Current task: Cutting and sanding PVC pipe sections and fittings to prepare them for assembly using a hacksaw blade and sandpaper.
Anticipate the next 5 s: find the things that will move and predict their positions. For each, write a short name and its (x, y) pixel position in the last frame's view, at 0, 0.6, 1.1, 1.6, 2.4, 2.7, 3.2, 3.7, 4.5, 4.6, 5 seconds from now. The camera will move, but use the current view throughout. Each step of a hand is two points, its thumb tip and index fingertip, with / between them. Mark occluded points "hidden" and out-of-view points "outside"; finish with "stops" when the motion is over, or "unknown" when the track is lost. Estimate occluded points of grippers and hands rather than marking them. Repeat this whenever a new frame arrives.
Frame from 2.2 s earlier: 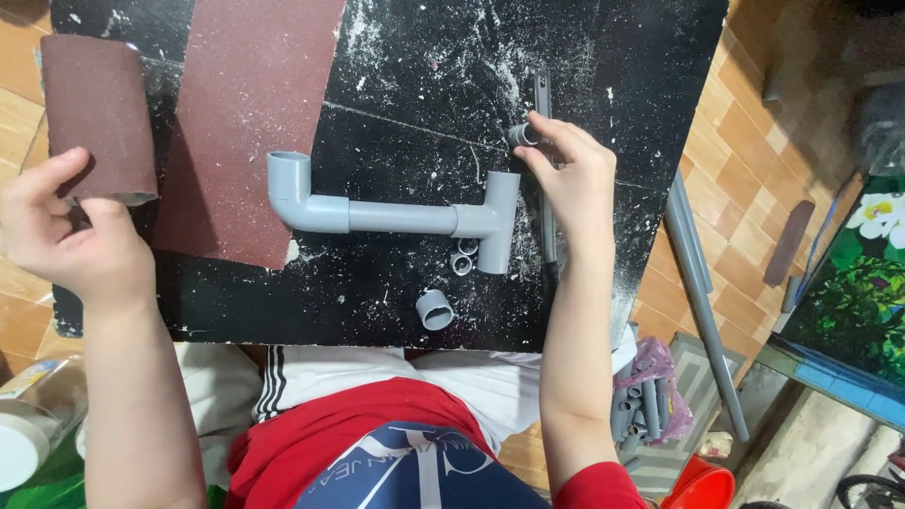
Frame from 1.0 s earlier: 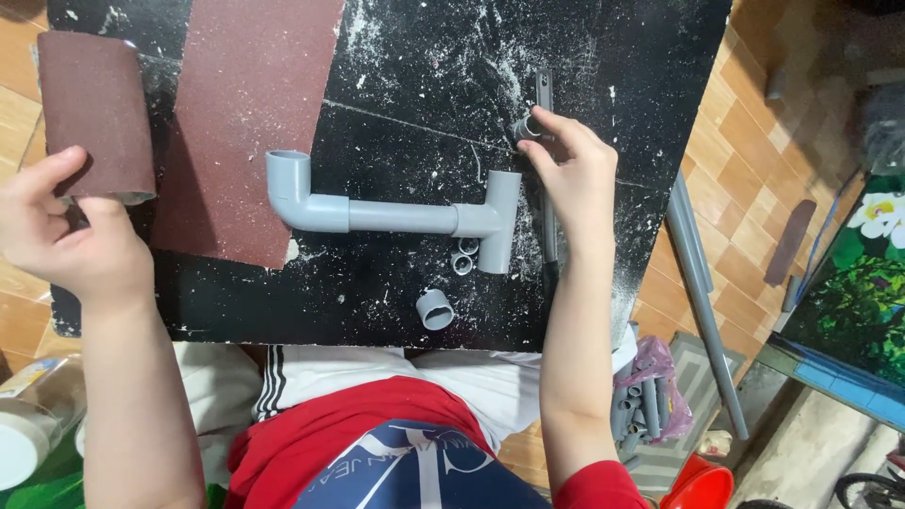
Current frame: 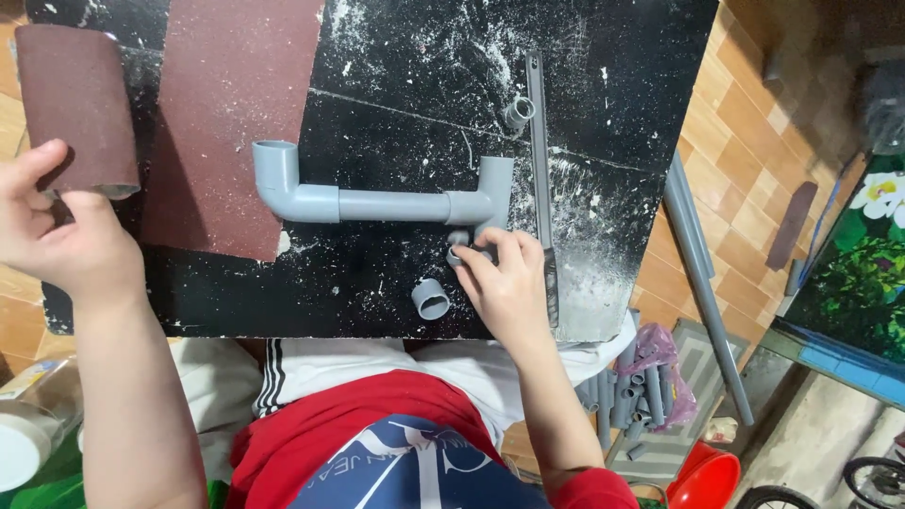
folded brown sandpaper: (76, 110) (86, 112) (88, 112) (88, 109) (86, 114) (91, 113) (94, 117) (99, 117) (90, 114) stops
small gray PVC ring: (455, 256) (464, 234) (442, 250) (439, 244) (548, 98) (546, 107) (538, 111) (536, 113) (536, 126) (536, 132) (559, 150)
small gray PVC ring: (460, 238) (460, 238) (460, 238) (431, 246) (538, 101) (535, 108) (527, 112) (524, 114) (529, 128) (529, 133) (553, 150)
left hand: (71, 174)/(50, 151) (82, 171)/(57, 153) (83, 172)/(60, 154) (80, 179)/(58, 154) (79, 176)/(59, 155) (84, 178)/(62, 155) (83, 180)/(63, 158) (84, 185)/(67, 157) (77, 179)/(64, 156) stops
right hand: (459, 263)/(461, 246) (464, 248)/(469, 227) (445, 260)/(445, 247) (437, 260)/(436, 229) (545, 123)/(548, 77) (542, 129)/(539, 82) (537, 128)/(536, 82) (534, 132)/(534, 85) (522, 149)/(534, 101) (522, 154)/(532, 107) (540, 169)/(558, 127)

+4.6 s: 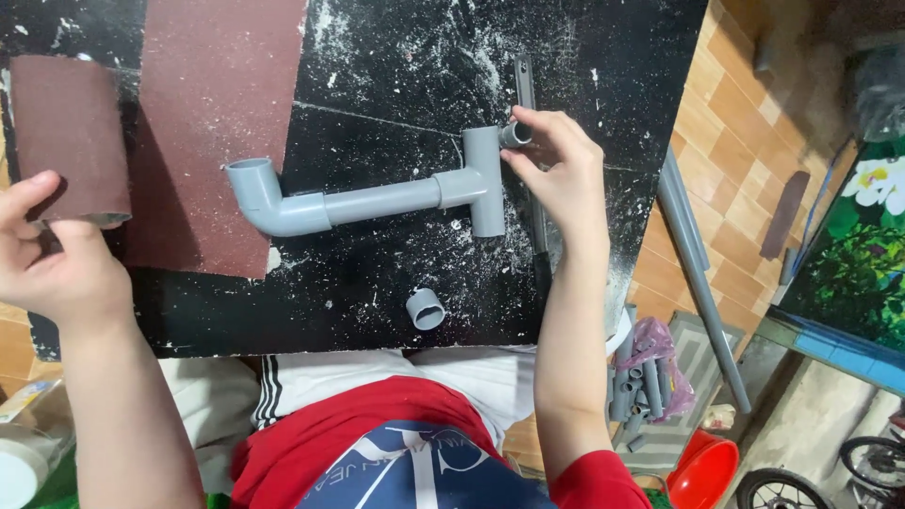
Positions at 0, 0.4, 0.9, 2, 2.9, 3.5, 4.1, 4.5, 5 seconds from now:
folded brown sandpaper: (71, 139) (68, 136) (71, 139) (74, 141) (67, 144) (19, 117) (329, 169) (450, 137) (469, 98)
long metal blade with black handle: (534, 205) (534, 205) (534, 205) (534, 205) (534, 205) (564, 212) (648, 214) (704, 215) (552, 84)
small gray PVC ring: (520, 133) (545, 150) (537, 153) stops
small gray PVC ring: (512, 136) (537, 152) (529, 154) (524, 153) (524, 148) hidden hidden hidden hidden
left hand: (63, 201)/(46, 182) (62, 215)/(46, 178) (67, 217)/(49, 180) (66, 202)/(47, 183) (57, 206)/(37, 185) (29, 200)/(9, 169) (309, 234)/(340, 215) (399, 145)/(459, 122) (404, 129)/(443, 86)
right hand: (508, 156)/(515, 109) (527, 170)/(542, 127) (523, 172)/(535, 130) (517, 175)/(538, 129) (580, 200)/(599, 177) (568, 302)/(577, 288) (562, 330)/(574, 313) (602, 305)/(597, 288) (561, 224)/(572, 197)

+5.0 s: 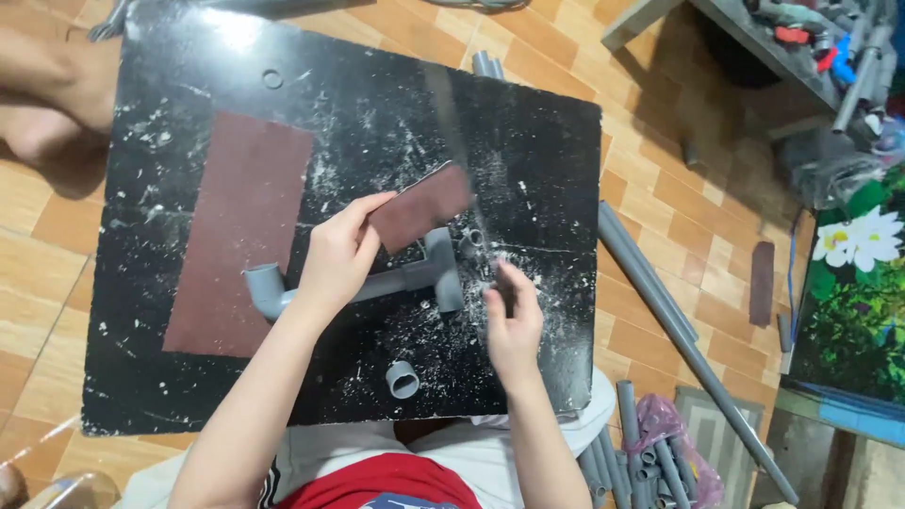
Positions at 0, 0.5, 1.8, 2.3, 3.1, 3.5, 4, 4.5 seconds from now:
folded brown sandpaper: (419, 206) (379, 212) (357, 237) stops
long metal blade with black handle: (468, 191) (402, 242) (566, 271) (541, 272) (505, 273) stops
thin gray PVC ring: (271, 79) (271, 79) hidden hidden (410, 369) (410, 344) (474, 238) (472, 240)
left hand: (366, 229)/(389, 199) (338, 241)/(350, 214) (287, 87)/(285, 52) (304, 106)/(306, 89) (404, 398)/(402, 356) (392, 377)/(384, 338) (370, 351)/(368, 340) (369, 347)/(371, 343)
right hand: (497, 288)/(504, 267) (460, 326)/(463, 307) (568, 351)/(569, 345) (556, 350)/(568, 335) (414, 394)/(410, 364) (419, 348)/(418, 326) (478, 248)/(479, 224) (479, 252)/(475, 231)

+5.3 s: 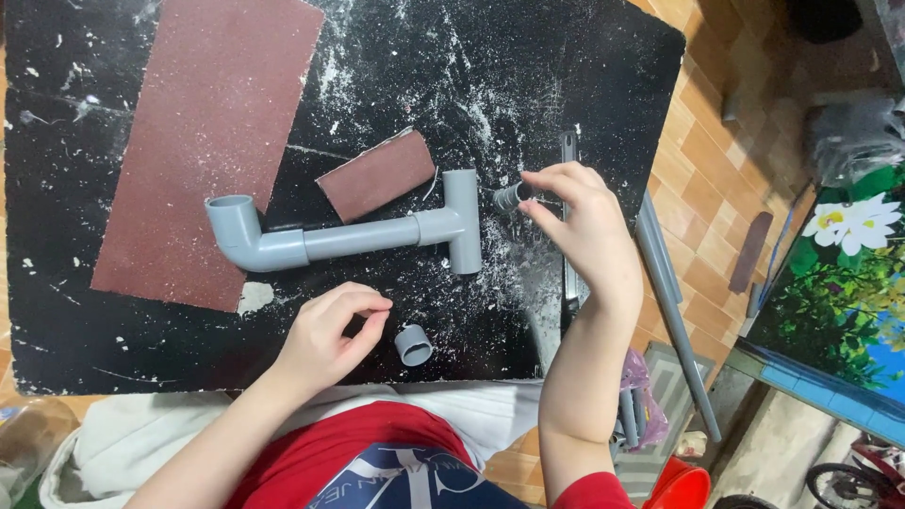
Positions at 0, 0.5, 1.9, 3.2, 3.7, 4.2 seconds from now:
thin gray PVC ring: (525, 191) (521, 171) hidden hidden hidden hidden
small gray PVC ring: hidden hidden (521, 104) (521, 178) hidden hidden
small gray PVC ring: hidden hidden (493, 149) (493, 149) (486, 152) (526, 181)
left hand: (383, 309)/(388, 305) (384, 308)/(388, 306) (370, 307)/(371, 297) (372, 308)/(377, 308) stops
right hand: (525, 209)/(524, 178) (551, 222)/(561, 190) (518, 123)/(541, 93) (515, 193)/(528, 168) (487, 167)/(502, 137) (527, 193)/(536, 168)

